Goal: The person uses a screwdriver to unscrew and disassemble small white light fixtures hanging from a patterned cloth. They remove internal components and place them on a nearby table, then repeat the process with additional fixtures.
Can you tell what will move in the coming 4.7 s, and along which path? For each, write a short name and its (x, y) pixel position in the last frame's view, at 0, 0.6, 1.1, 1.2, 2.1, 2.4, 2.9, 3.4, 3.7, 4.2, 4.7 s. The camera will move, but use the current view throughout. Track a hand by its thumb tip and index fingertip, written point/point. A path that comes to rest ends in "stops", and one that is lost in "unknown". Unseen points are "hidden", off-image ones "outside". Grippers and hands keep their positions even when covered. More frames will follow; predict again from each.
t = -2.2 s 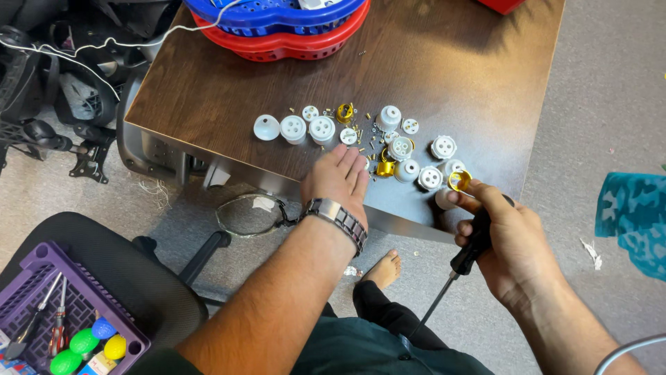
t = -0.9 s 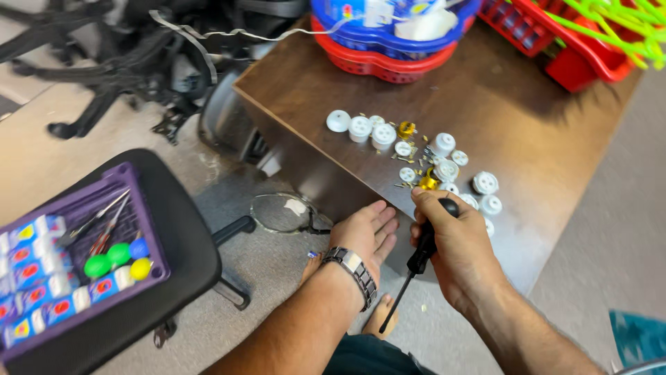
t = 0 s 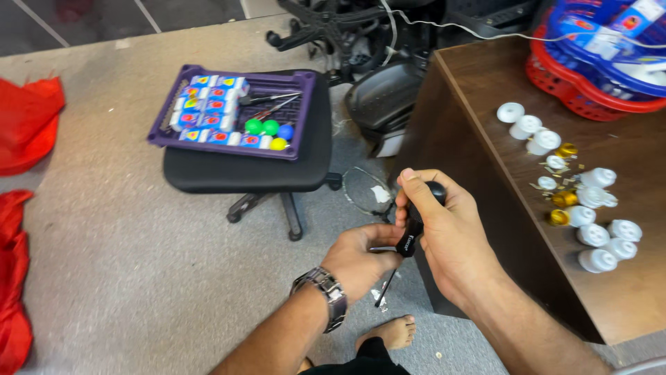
black-handled screwdriver: (406, 246) (244, 232) (164, 170) (155, 155) (38, 52) (1, 28) outside outside outside outside outside
left hand: (399, 259)/(404, 236) (246, 221)/(266, 222) (150, 151)/(171, 146) (137, 134)/(149, 134) (41, 51)/(52, 54) (9, 30)/(20, 31) outside outside outside outside outside
right hand: (409, 176)/(402, 191) (180, 225)/(184, 244) (160, 135)/(171, 134) (141, 126)/(157, 126) (4, 32)/(15, 46) outside outside outside outside outside outside

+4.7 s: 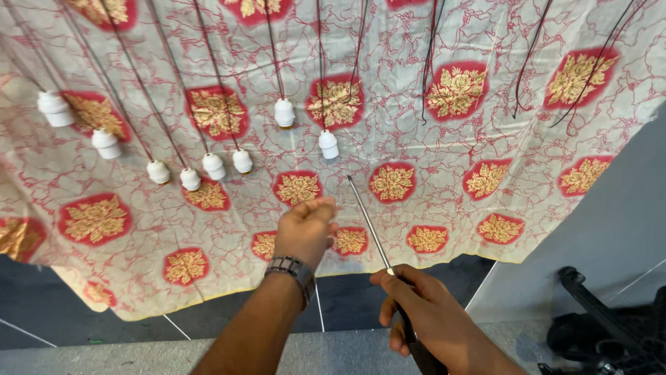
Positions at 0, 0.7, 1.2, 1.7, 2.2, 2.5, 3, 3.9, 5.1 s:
black-handled screwdriver: (391, 275) (387, 239) (385, 214) (376, 200) (403, 202) (396, 171) (388, 172) (375, 171) (386, 175)
white lamp holder body: (329, 149) (351, 146) (340, 128) (336, 126) (354, 131) (368, 142) (358, 149) (348, 157) (349, 155)
white lamp holder cap: (327, 138) (344, 137) (337, 122) (332, 121) (344, 130) (360, 137) (346, 138) (338, 149) (344, 150)
left hand: (330, 203)/(333, 201) (343, 131)/(340, 136) (332, 117)/(344, 122) (324, 117)/(336, 123) (343, 129)/(358, 132) (357, 132)/(368, 137) (354, 142)/(370, 144) (351, 136)/(370, 153) (346, 135)/(357, 142)
right hand: (385, 277)/(378, 287) (379, 250)/(377, 237) (395, 222)/(384, 215) (374, 211)/(369, 193) (379, 204)/(383, 204) (378, 140)/(376, 166) (373, 151)/(367, 161) (366, 153)/(358, 165) (354, 170)/(367, 164)

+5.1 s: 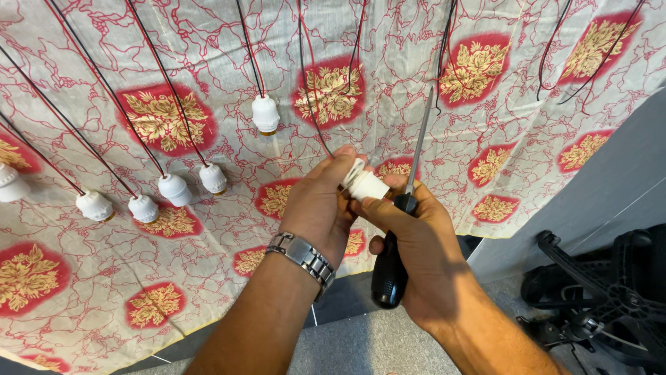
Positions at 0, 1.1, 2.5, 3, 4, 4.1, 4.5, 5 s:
black-handled screwdriver: (407, 200) (398, 208) (377, 168) (417, 148) (402, 143) (405, 137) (404, 131) (397, 153)
white lamp holder body: (368, 187) (376, 197) (349, 190) (371, 168) (386, 193) (388, 189) (386, 187) hidden
white lamp holder cap: (352, 173) (335, 167) (330, 177) (339, 169) (345, 165) (352, 161) (353, 159) (349, 165)
white terminal disc: hidden (336, 169) hidden (342, 172) (346, 167) (355, 163) stops
left hand: (345, 148)/(356, 152) (315, 148)/(330, 146) (315, 154)/(329, 145) (317, 147)/(333, 139) (330, 143)/(340, 141) (323, 143)/(337, 145) (329, 138)/(328, 133) (326, 137)/(349, 132)
right hand: (368, 198)/(379, 185) (395, 172)/(367, 193) (338, 188)/(339, 175) (381, 150)/(373, 140) (356, 160)/(364, 171) (360, 156)/(371, 163) (363, 156)/(371, 158) (353, 173)/(358, 164)

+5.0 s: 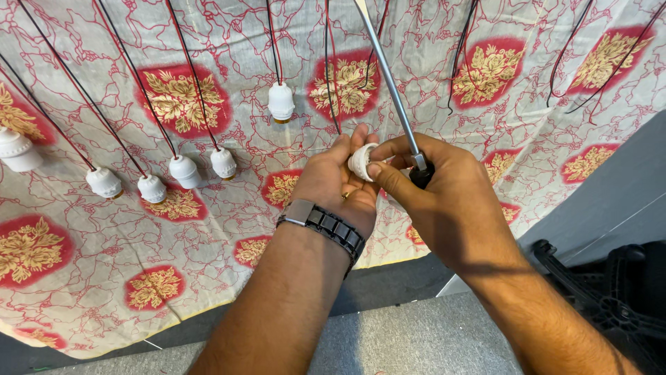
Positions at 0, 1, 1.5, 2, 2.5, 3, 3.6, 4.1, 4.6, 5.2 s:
black-handled screwdriver: (415, 152) (407, 153) (421, 148) (435, 161) (432, 159) (426, 161) (429, 166) (414, 159) (400, 162) (407, 166)
white lamp holder body: hidden hidden (398, 196) (405, 208) (406, 211) (396, 204) hidden hidden hidden hidden
white terminal disc: (368, 161) (366, 166) (368, 161) (382, 167) (381, 170) (374, 164) (371, 171) (370, 167) (368, 172) (364, 174)
left hand: (340, 134)/(363, 130) (348, 135)/(365, 129) (344, 129)/(358, 123) (344, 135)/(358, 130) (342, 143)/(350, 140) (345, 125)/(357, 120) (343, 122)/(352, 116) (341, 122)/(347, 117) (340, 126)/(358, 122) (331, 136)/(344, 133)
right hand: (370, 169)/(374, 161) (371, 185)/(389, 179) (376, 158)/(381, 154) (393, 170)/(388, 171) (391, 165)/(385, 179) (388, 165)/(393, 154) (381, 182)/(390, 162) (378, 174)/(385, 164) (374, 179)/(380, 161) (371, 179)/(374, 170)

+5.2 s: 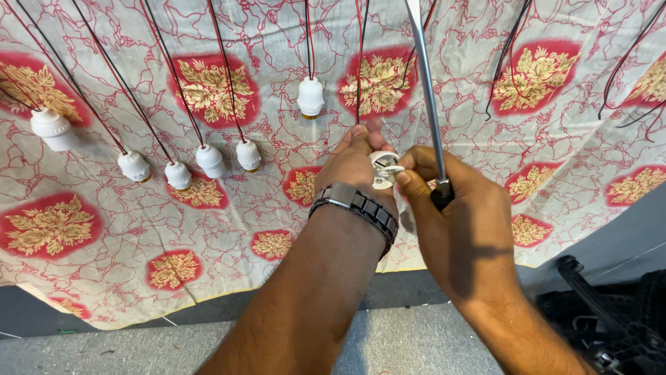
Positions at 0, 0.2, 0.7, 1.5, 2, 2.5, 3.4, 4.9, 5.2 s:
black-handled screwdriver: (439, 165) (434, 159) (451, 155) (437, 158) (445, 168) (472, 169) (483, 177) (440, 236) (452, 270)
white lamp holder body: hidden hidden (432, 191) (437, 196) (440, 200) (456, 200) (460, 214) (402, 294) (418, 320)
white lamp holder cap: (384, 165) (379, 166) (383, 150) (382, 149) (385, 145) (394, 137) (355, 125) (371, 235) (386, 247)
white terminal disc: (392, 170) (387, 168) (383, 163) (386, 163) (398, 170) (413, 164) (424, 172) (387, 244) (392, 274)
left hand: (358, 129)/(372, 127) (353, 123)/(366, 122) (355, 115)/(362, 111) (354, 113)/(362, 112) (355, 106)/(367, 109) (355, 103)/(369, 101) (326, 84)/(331, 82) (351, 208)/(367, 204) (368, 222)/(382, 212)
right hand: (400, 175)/(403, 166) (395, 173)/(401, 162) (387, 176)/(396, 169) (393, 170)/(405, 157) (407, 183)/(416, 167) (421, 175)/(440, 165) (430, 186)/(449, 178) (390, 258)/(395, 259) (395, 287)/(402, 279)

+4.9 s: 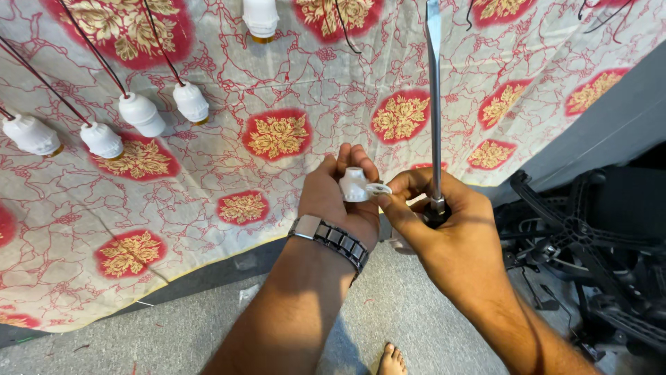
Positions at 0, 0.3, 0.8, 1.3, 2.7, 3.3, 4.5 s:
black-handled screwdriver: (437, 172) (453, 207) (442, 241) (575, 304) outside outside hidden
white lamp holder body: (402, 240) (421, 264) (468, 304) (520, 348) outside outside hidden
white lamp holder cap: (354, 184) (371, 195) (395, 218) (437, 273) outside outside hidden
white terminal disc: (379, 190) (389, 222) (403, 251) (436, 295) outside outside hidden
left hand: (328, 157)/(346, 150) (348, 171)/(362, 158) (379, 206)/(399, 196) (425, 254)/(437, 253) outside outside unknown
right hand: (384, 204)/(389, 204) (395, 234)/(399, 225) (425, 268)/(421, 252) (515, 293)/(501, 303) outside outside unknown

